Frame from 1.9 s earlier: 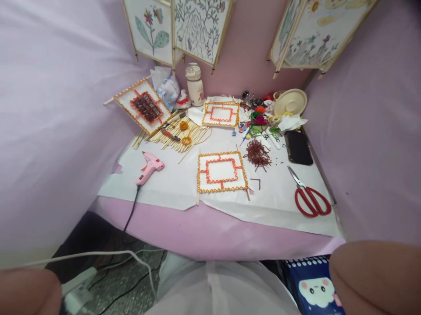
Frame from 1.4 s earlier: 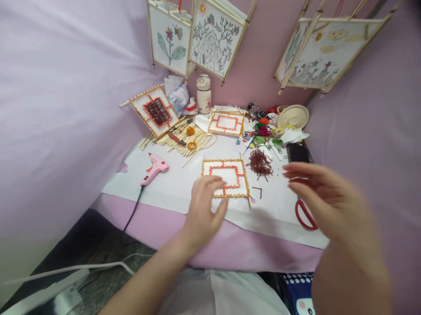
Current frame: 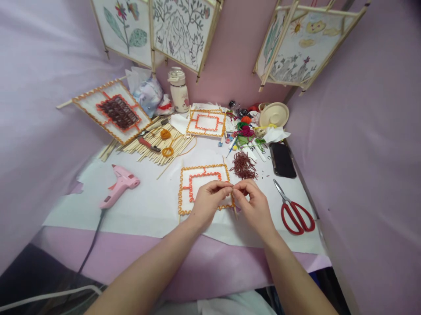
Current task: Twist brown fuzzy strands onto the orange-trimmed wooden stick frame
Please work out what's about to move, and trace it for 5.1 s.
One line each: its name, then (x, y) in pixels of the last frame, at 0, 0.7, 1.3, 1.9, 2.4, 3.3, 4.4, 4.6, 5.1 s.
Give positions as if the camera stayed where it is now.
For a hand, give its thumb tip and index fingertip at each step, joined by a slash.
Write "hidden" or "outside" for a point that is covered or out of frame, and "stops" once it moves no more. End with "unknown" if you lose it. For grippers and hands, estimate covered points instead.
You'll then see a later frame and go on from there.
small bunch of brown strands: (233, 186) (220, 182) (223, 183) (218, 183) (225, 181) (227, 188) (217, 181) stops
left hand: (233, 189)/(231, 186) (220, 180)/(218, 185) (224, 184)/(220, 180) (218, 181)/(216, 181) (218, 183)/(220, 183) (225, 187)/(224, 187) (217, 180)/(214, 181) stops
right hand: (236, 190)/(234, 193) (249, 176)/(249, 171) (254, 165)/(251, 165) (247, 169)/(245, 171) (233, 181)/(232, 183) (226, 187)/(226, 193) (242, 180)/(240, 182) (248, 175)/(246, 176) (253, 172)/(252, 173)

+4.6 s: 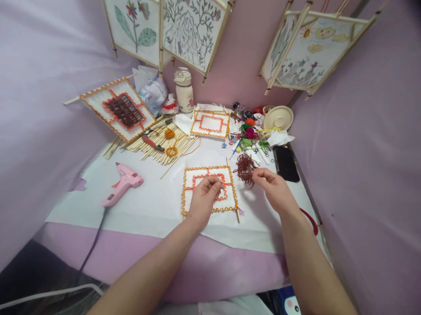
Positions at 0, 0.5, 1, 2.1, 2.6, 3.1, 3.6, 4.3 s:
small bunch of brown strands: (220, 183) (222, 183) (231, 189) hidden hidden (249, 181) (252, 184) (247, 185)
left hand: (221, 182)/(219, 183) (222, 183)/(221, 183) (233, 189)/(229, 185) (250, 202)/(255, 194) (245, 195)/(252, 188) (247, 182)/(250, 177) (247, 187)/(251, 180) (244, 185)/(244, 178)
right hand: (252, 177)/(250, 179) (258, 174)/(257, 175) (260, 189)/(255, 185) (263, 189)/(261, 189) (271, 180)/(268, 180) (262, 185)/(260, 178) (259, 187)/(258, 177) (253, 189)/(252, 179)

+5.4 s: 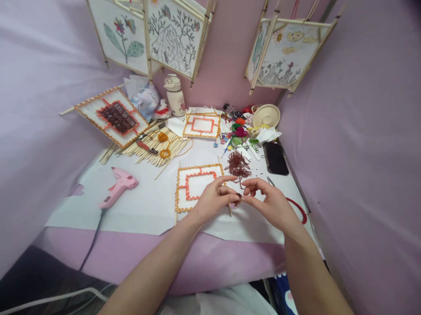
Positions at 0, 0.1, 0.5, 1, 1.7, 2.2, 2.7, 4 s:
small bunch of brown strands: (239, 196) (239, 197) (240, 203) (239, 208) (216, 187) (221, 190) (225, 194) (218, 189)
left hand: (241, 197)/(238, 179) (243, 199)/(237, 179) (245, 206)/(238, 177) (243, 216)/(245, 198) (218, 189)/(218, 189) (224, 190)/(222, 191) (228, 195)/(226, 196) (221, 190)/(220, 193)
right hand: (243, 195)/(242, 186) (244, 198)/(240, 189) (242, 202)/(239, 206) (244, 207)/(241, 213) (235, 188)/(233, 191) (233, 192)/(231, 192) (230, 195)/(230, 195) (233, 192)/(228, 193)

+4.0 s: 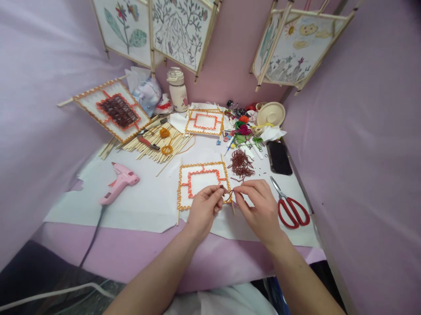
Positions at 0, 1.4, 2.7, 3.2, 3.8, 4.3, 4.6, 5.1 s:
small bunch of brown strands: (222, 188) (224, 188) (230, 194) (224, 190) (228, 195) (227, 195) (226, 193) (234, 196)
left hand: (226, 189)/(224, 192) (227, 190)/(226, 194) (235, 196)/(234, 199) (227, 191)/(224, 194) (233, 195)/(231, 199) (230, 195)/(229, 201) (225, 195)/(228, 197) (234, 201)/(236, 202)
right hand: (238, 192)/(233, 192) (249, 187)/(246, 188) (233, 194)/(230, 191) (233, 195)/(230, 197) (232, 194)/(232, 197) (243, 181)/(239, 181) (240, 186)/(238, 191) (237, 193)/(237, 200)

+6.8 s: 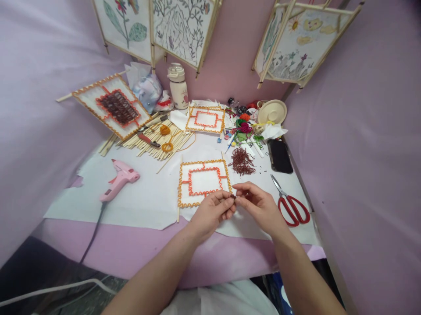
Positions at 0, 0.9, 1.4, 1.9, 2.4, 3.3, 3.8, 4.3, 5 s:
pink glue gun: (122, 177) (122, 177) (122, 177) (122, 177) (122, 177) (122, 177) (122, 178) (124, 176) (181, 182)
small bunch of brown strands: (234, 197) (236, 200) (258, 192) (251, 185) (252, 187) (252, 187) (252, 187) (252, 187) (255, 186)
left hand: (237, 199)/(234, 202) (238, 202)/(236, 214) (217, 198)/(218, 192) (190, 186)/(190, 184) (181, 196)/(179, 186) (197, 231)/(197, 212) (127, 184)/(113, 179) (130, 181)/(131, 180) (190, 185)/(192, 187)
right hand: (236, 198)/(232, 191) (239, 196)/(238, 205) (257, 186)/(256, 194) (255, 180)/(249, 185) (234, 197)/(230, 185) (217, 182)/(219, 170) (233, 183)/(235, 168) (260, 185)/(258, 184) (259, 179)/(257, 182)

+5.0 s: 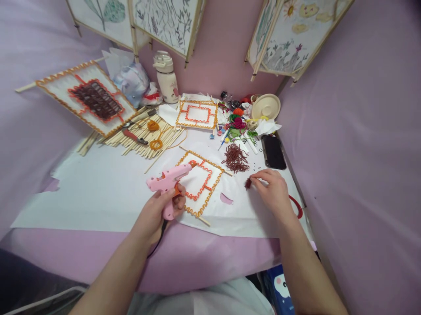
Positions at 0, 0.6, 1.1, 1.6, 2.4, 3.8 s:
pink glue gun: (168, 183) (167, 182) (166, 181) (145, 174) (103, 181) (101, 181)
brown fuzzy strand: hidden hidden (241, 158) (243, 152) (237, 161) (212, 181)
left hand: (179, 186)/(182, 188) (179, 187)/(182, 189) (178, 186)/(181, 189) (159, 180)/(157, 184) (114, 187)/(100, 184) (214, 180)/(210, 180)
right hand: (253, 177)/(250, 179) (253, 171)/(251, 171) (241, 156)/(244, 158) (244, 154)/(243, 157) (240, 162)/(240, 163) (215, 185)/(214, 188)

